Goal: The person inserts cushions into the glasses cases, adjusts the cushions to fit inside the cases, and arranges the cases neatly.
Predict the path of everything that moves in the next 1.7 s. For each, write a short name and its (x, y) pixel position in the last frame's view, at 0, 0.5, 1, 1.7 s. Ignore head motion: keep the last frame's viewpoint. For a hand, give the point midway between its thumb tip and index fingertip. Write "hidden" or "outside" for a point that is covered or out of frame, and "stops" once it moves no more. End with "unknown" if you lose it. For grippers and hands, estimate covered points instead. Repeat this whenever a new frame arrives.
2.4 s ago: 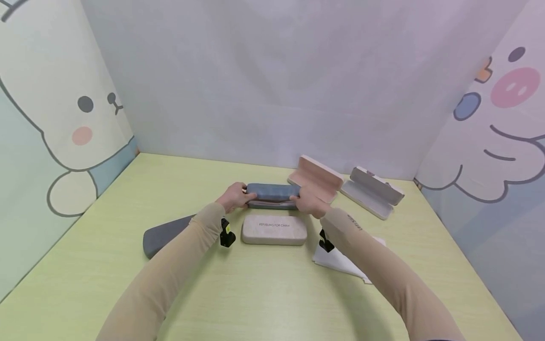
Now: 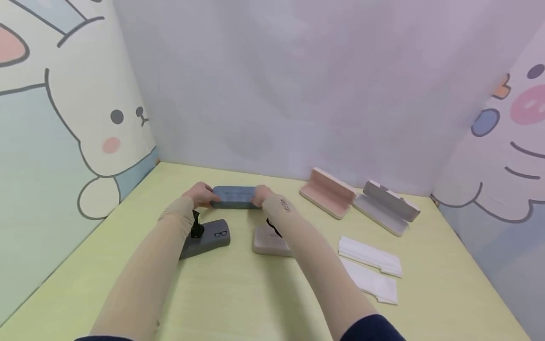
blue glasses case: (235, 197) (212, 200) (201, 203) (208, 201)
left hand: (214, 197) (188, 200) (174, 203) (202, 169)
right hand: (252, 202) (229, 206) (218, 209) (262, 187)

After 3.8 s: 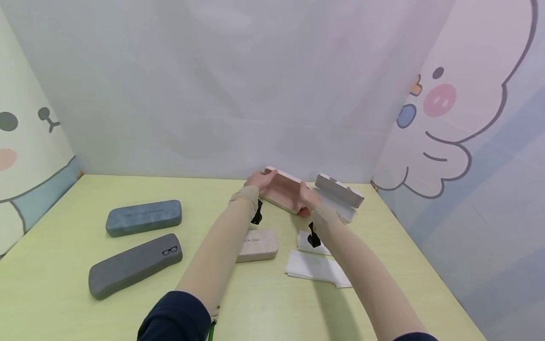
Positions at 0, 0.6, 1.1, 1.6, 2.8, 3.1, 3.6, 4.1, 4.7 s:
pink glasses case: (283, 191) (279, 193) (271, 195) (261, 199) (252, 203) stops
white folded cloth cushion: (310, 243) (310, 243) (310, 243) (310, 243) (310, 243) (310, 243) (310, 243) (310, 243) (337, 248)
left hand: (269, 172) (262, 173) (252, 181) (233, 184) (223, 175) (248, 168) (290, 191) (301, 225) (308, 234)
right hand: (306, 189) (301, 189) (289, 190) (277, 194) (283, 187) (307, 186) (342, 204) (354, 237) (351, 249)

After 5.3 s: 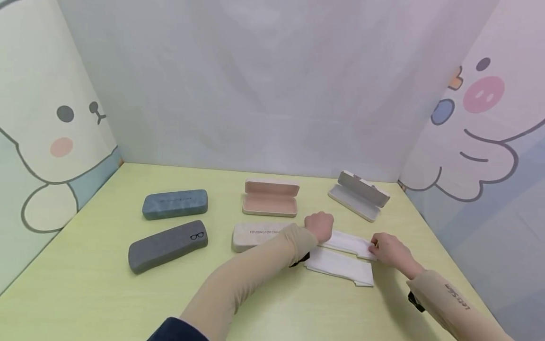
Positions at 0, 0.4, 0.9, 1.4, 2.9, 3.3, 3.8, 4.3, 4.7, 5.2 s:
white folded cloth cushion: (348, 243) (346, 232) (321, 210) (283, 198) (270, 204) stops
left hand: (329, 232) (319, 219) (293, 204) (258, 192) (249, 199) (249, 197) (246, 198) (246, 188) stops
right hand: (376, 251) (375, 236) (349, 214) (313, 196) (294, 206) (295, 207) (298, 201) (299, 190) (296, 189) (296, 192)

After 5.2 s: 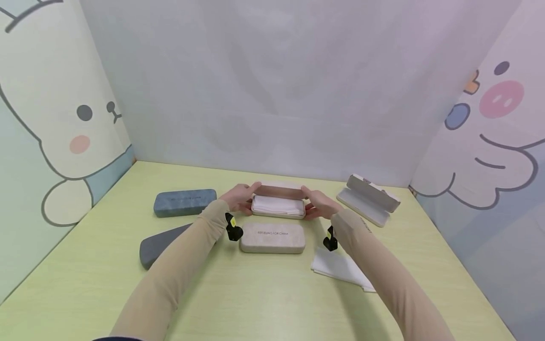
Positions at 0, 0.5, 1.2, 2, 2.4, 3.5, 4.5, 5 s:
pink glasses case: (279, 199) (279, 200) (279, 203) (279, 205) (279, 205) (289, 208) (342, 226) (363, 237)
left hand: (254, 188) (255, 190) (257, 193) (256, 196) (255, 198) (264, 203) (318, 219) (336, 229)
right hand: (304, 194) (303, 195) (302, 201) (300, 207) (302, 206) (311, 217) (369, 237) (394, 254)

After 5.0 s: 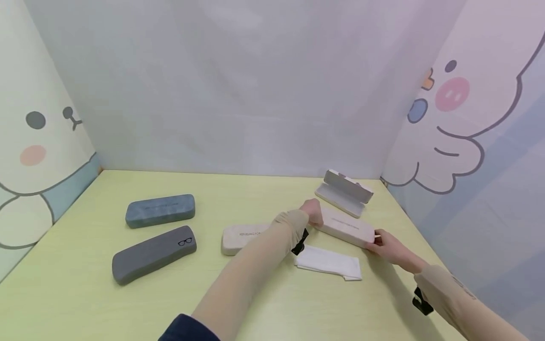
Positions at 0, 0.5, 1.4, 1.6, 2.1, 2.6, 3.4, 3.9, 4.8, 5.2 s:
pink glasses case: (346, 227) (346, 229) (330, 223) stops
white patterned glasses case with grey lining: (344, 193) (344, 193) (344, 194) (343, 194) (345, 193) (342, 194) (297, 189) (279, 190) (264, 193) (263, 191)
left hand: (317, 223) (325, 212) (326, 169) (326, 173) (329, 175) (326, 176) (283, 173) (259, 178) (248, 183) (239, 175)
right hand: (371, 242) (375, 239) (375, 198) (373, 197) (370, 194) (363, 193) (314, 185) (296, 186) (284, 189) (291, 185)

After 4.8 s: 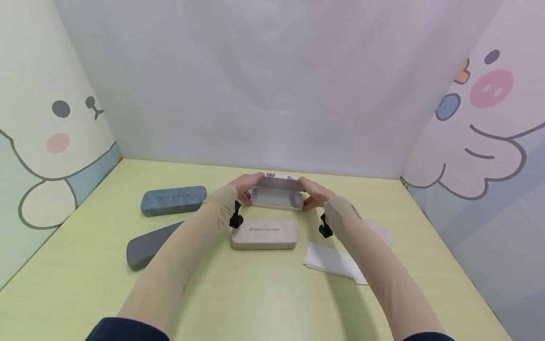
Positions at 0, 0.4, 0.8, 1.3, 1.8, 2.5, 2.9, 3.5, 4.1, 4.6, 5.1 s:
white folded cloth cushion: (333, 262) (333, 262) (333, 262) (333, 262) (333, 262) (341, 263) (342, 262) (337, 256) (305, 208) (283, 186) (278, 197)
left hand: (261, 178) (252, 169) (270, 164) (312, 205) (315, 249) (312, 257) (314, 252) (311, 241) (275, 199) (258, 177) (251, 190)
right hand: (298, 186) (305, 182) (324, 189) (356, 219) (376, 261) (369, 272) (370, 274) (369, 266) (337, 215) (310, 189) (303, 200)

